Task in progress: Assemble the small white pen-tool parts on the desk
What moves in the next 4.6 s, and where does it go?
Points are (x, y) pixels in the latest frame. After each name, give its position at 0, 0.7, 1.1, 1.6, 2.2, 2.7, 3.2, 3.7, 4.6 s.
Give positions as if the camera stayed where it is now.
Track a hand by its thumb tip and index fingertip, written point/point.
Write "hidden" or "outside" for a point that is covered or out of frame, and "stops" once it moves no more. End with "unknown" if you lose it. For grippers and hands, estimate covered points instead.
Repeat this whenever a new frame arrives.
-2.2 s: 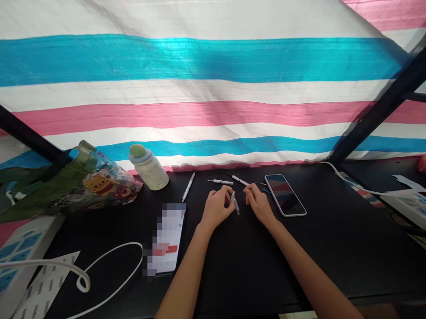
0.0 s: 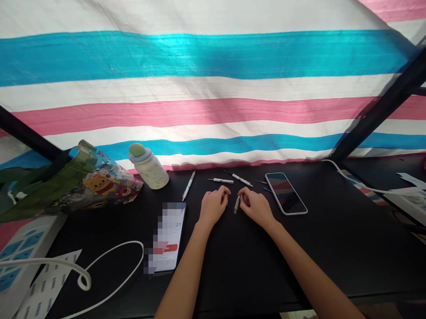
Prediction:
left hand: (226, 196)/(230, 194) (233, 195)/(235, 196) (232, 195)/(235, 195) (232, 193)/(232, 197) (227, 192)/(227, 205) (226, 190)/(227, 206) (226, 190)/(227, 206) (228, 192)/(227, 207) (236, 196)/(235, 199)
right hand: (243, 201)/(239, 197) (243, 191)/(245, 200) (243, 191)/(242, 198) (242, 194)/(241, 193) (241, 197)/(239, 195) (239, 197)/(238, 195) (238, 197)/(239, 195) (241, 193)/(238, 198) (244, 190)/(247, 203)

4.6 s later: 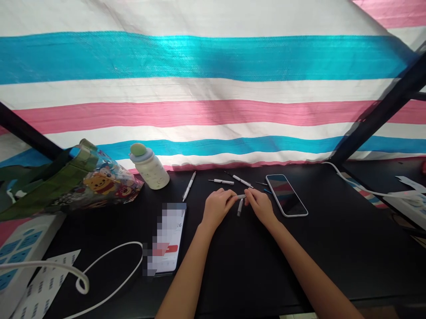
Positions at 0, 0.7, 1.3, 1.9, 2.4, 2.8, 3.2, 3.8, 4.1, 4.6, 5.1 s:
short white pen barrel with grey end: (240, 207) (240, 207) (241, 198) (242, 193) (237, 194) (238, 193) (236, 193) (235, 194) (235, 194) (237, 195) (240, 195)
short white pen barrel with grey end: (240, 197) (231, 200) (235, 205) stops
left hand: (237, 197)/(235, 200) (232, 203)/(234, 197) (233, 198)/(235, 195) (235, 196)/(239, 194) (231, 192)/(232, 197) (233, 193)/(234, 195) (231, 192)/(231, 197) (228, 191)/(229, 200) (228, 190)/(229, 201) (231, 192)/(231, 203) (234, 195)/(234, 199)
right hand: (245, 191)/(247, 204) (242, 198)/(242, 199) (241, 199)/(241, 191) (247, 189)/(246, 198) (240, 197)/(242, 195) (243, 194)/(244, 197) (242, 196)/(243, 194) (242, 194)/(242, 193) (242, 195)/(241, 194) (243, 193)/(244, 198) (246, 191)/(246, 202)

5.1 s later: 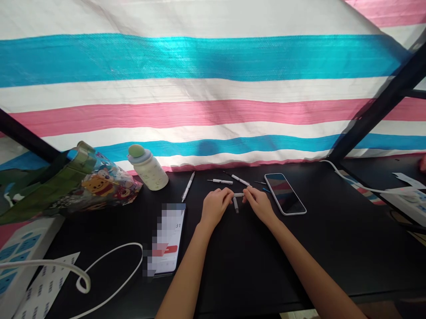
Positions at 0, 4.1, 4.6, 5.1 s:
short white pen barrel with grey end: (238, 195) (240, 204) stops

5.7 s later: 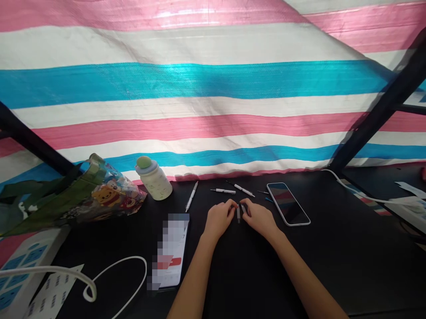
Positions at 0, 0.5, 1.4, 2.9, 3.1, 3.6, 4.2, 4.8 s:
short white pen barrel with grey end: (244, 210) (245, 207) (237, 200) (236, 201) (238, 203) (239, 202) (242, 203) (242, 201)
left hand: (233, 209)/(236, 208) (236, 206)/(238, 204) (232, 201)/(234, 202) (232, 200)/(233, 206) (233, 201)/(234, 208) (233, 201)/(236, 204) (236, 203)/(238, 204) (236, 204)/(238, 203)
right hand: (246, 213)/(241, 206) (245, 201)/(242, 198) (241, 201)/(241, 200) (242, 202)/(243, 201) (244, 200)/(245, 206) stops

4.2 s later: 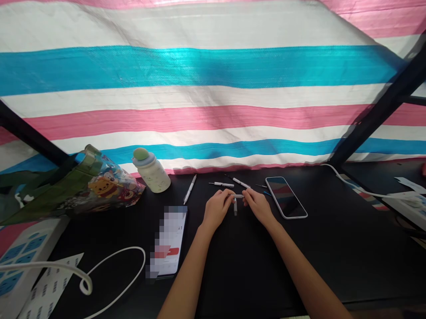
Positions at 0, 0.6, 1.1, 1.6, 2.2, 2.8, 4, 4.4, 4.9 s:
short white pen barrel with grey end: (239, 196) (240, 194) (238, 195) (247, 206) (238, 193) (236, 196) (241, 209) stops
short white pen barrel with grey end: (235, 207) (235, 207) (235, 207) (235, 205) (233, 210) (233, 210) (235, 197) stops
left hand: (234, 196)/(236, 198) (233, 197)/(236, 196) (237, 202)/(236, 200) (240, 212)/(236, 201) (233, 198)/(237, 194) stops
right hand: (243, 192)/(244, 201) (244, 192)/(244, 200) (242, 191)/(241, 192) (243, 195)/(245, 193) (244, 191)/(242, 196) (241, 194)/(239, 197) (240, 196)/(239, 200) (240, 198)/(239, 196) (239, 197)/(239, 200)

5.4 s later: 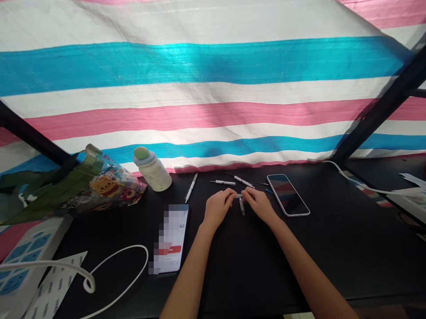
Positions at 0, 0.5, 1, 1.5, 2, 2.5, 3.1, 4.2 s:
short white pen barrel with grey end: (242, 206) (242, 206) (242, 206) (242, 206) (242, 206) (242, 202) (241, 193) (245, 207)
short white pen barrel with grey end: (238, 195) (239, 195) (238, 195) (236, 195) (234, 198) (232, 200) (240, 206) (238, 195)

